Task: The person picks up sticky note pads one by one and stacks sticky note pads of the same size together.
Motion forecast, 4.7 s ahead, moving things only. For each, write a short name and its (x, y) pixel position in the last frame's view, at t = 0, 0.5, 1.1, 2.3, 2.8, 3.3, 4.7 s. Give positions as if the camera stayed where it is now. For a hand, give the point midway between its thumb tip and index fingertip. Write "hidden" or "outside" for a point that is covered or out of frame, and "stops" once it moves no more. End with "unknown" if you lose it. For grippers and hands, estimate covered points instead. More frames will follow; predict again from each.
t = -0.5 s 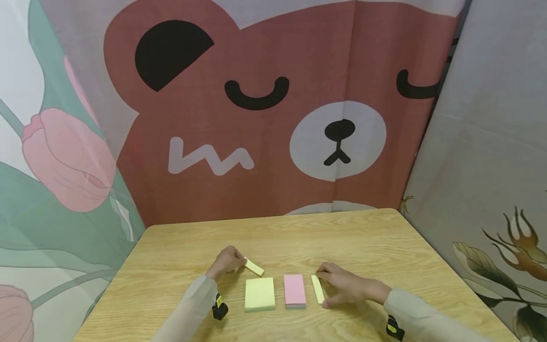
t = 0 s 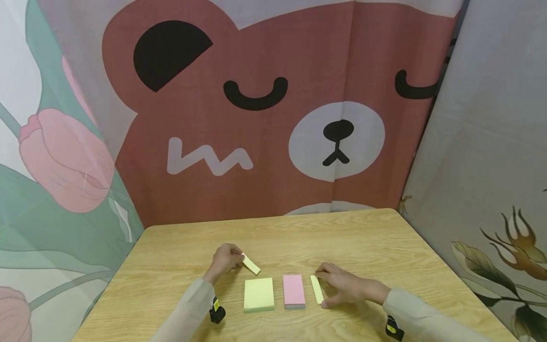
narrow yellow sticky note pad: (251, 264) (251, 261) (249, 259) (260, 255) (268, 255) (277, 256) (305, 266)
left hand: (245, 257) (245, 255) (245, 250) (255, 246) (264, 246) (272, 245) (302, 254)

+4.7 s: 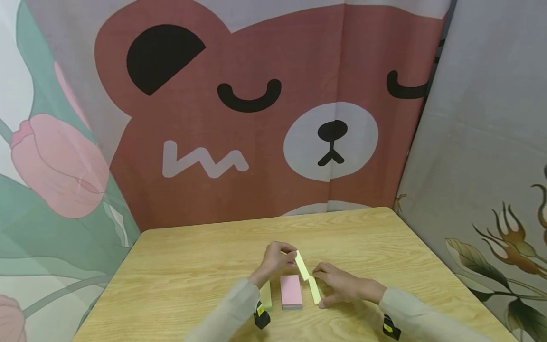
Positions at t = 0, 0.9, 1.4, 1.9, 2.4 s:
narrow yellow sticky note pad: (302, 266) (311, 274) (314, 280) (315, 286) (316, 288)
left hand: (299, 255) (310, 262) (314, 269) (316, 274) (316, 276)

